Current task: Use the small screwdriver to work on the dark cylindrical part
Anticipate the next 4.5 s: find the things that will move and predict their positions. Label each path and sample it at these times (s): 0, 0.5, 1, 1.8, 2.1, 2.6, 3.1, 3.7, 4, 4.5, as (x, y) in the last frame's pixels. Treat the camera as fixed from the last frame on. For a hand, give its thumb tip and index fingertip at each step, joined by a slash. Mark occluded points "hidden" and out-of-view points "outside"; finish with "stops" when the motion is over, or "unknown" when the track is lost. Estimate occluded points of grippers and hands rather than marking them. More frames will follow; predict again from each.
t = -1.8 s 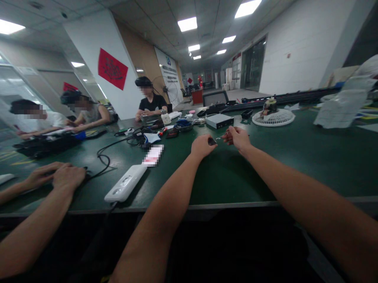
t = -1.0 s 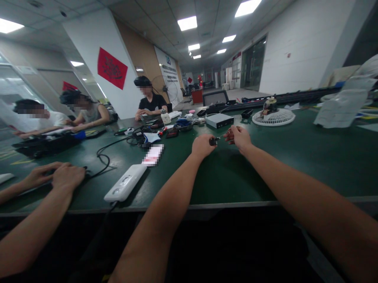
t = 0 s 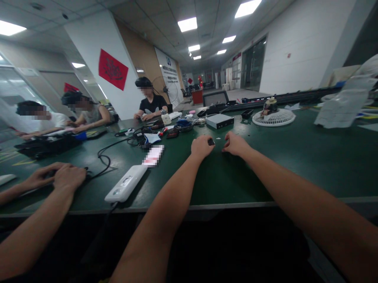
left hand: (214, 145)/(212, 140) (217, 147)/(218, 141) (220, 149)/(222, 142) (213, 144)/(210, 141) stops
right hand: (224, 151)/(225, 141) (222, 142)/(227, 134) (220, 145)/(226, 136) (230, 123)/(223, 128) (226, 124)/(225, 131) stops

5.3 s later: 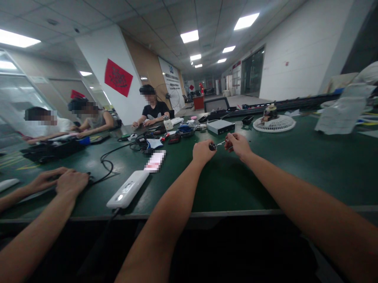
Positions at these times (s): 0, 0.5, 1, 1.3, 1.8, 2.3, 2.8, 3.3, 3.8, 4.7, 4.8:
small round metal insert: hidden hidden hidden hidden (226, 153) (225, 154) (219, 147) (220, 149) hidden hidden hidden
left hand: (215, 150)/(214, 145) (215, 150)/(214, 146) (215, 150)/(214, 146) (214, 150)/(215, 146) (211, 150)/(213, 145) (212, 152)/(213, 147) (216, 154)/(216, 147) (220, 156)/(221, 150) (218, 154)/(218, 148) (212, 150)/(210, 146) (211, 150)/(210, 146)
right hand: (227, 133)/(227, 138) (227, 133)/(227, 139) (226, 134)/(227, 140) (228, 133)/(228, 138) (228, 134)/(227, 136) (226, 155)/(225, 146) (222, 150)/(224, 142) (222, 152)/(224, 143) (224, 143)/(222, 141) (224, 136)/(222, 140) (223, 136)/(222, 141)

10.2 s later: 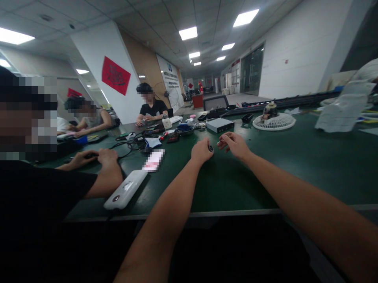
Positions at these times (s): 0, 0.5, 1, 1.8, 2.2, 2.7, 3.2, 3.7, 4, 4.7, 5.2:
small round metal insert: hidden hidden hidden (222, 158) (222, 158) (222, 158) (221, 157) (218, 145) (219, 147) hidden hidden
left hand: (211, 150)/(210, 146) (211, 150)/(210, 146) (211, 150)/(210, 145) (213, 151)/(210, 146) (214, 151)/(210, 145) (212, 150)/(208, 145) (212, 150)/(208, 145) (217, 154)/(214, 147) (221, 154)/(217, 147) (218, 153)/(213, 145) (216, 151)/(211, 145)
right hand: (221, 135)/(221, 139) (221, 135)/(221, 139) (222, 135)/(222, 138) (220, 136)/(220, 140) (220, 136)/(220, 140) (222, 136)/(222, 137) (221, 158)/(222, 150) (220, 149)/(225, 141) (221, 149)/(225, 141) (223, 135)/(220, 137) (227, 129)/(223, 141)

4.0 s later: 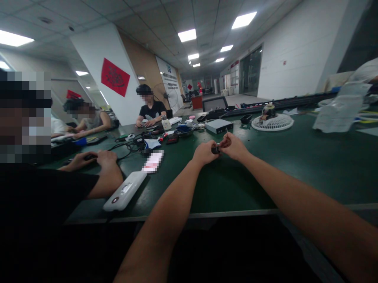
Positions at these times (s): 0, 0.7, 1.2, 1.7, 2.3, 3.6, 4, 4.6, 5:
small round metal insert: (218, 148) hidden hidden hidden hidden hidden hidden (221, 156) (221, 156)
left hand: (220, 155)/(216, 148) (217, 153)/(212, 146) (216, 152)/(210, 146) (217, 152)/(212, 146) (216, 153)/(211, 146) (216, 153)/(212, 147) (216, 153)/(211, 146) (215, 154)/(210, 147) (213, 149)/(207, 146)
right hand: (220, 150)/(224, 142) (222, 136)/(219, 138) (226, 130)/(222, 142) (222, 134)/(221, 142) (223, 134)/(221, 142) (222, 138)/(220, 145) (220, 138)/(219, 145) (219, 138)/(219, 146) (219, 145)/(221, 144)

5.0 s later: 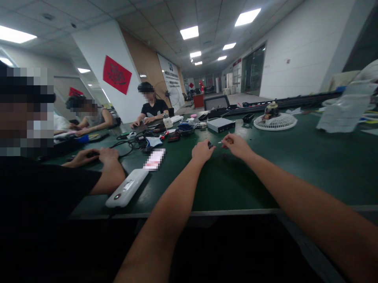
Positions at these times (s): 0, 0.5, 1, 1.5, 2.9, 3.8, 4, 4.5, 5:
small round metal insert: (222, 156) (221, 155) (219, 146) (220, 148) hidden hidden hidden hidden (220, 151)
left hand: (215, 147)/(209, 145) (213, 149)/(208, 145) (216, 152)/(216, 147) (220, 153)/(220, 148) (215, 150)/(214, 144) stops
right hand: (221, 143)/(223, 143) (221, 156)/(225, 150) (223, 148)/(227, 142) (222, 149)/(227, 143) (225, 135)/(223, 141) (225, 134)/(223, 141) (224, 135)/(224, 141) (225, 133)/(223, 141) (223, 143)/(223, 141)

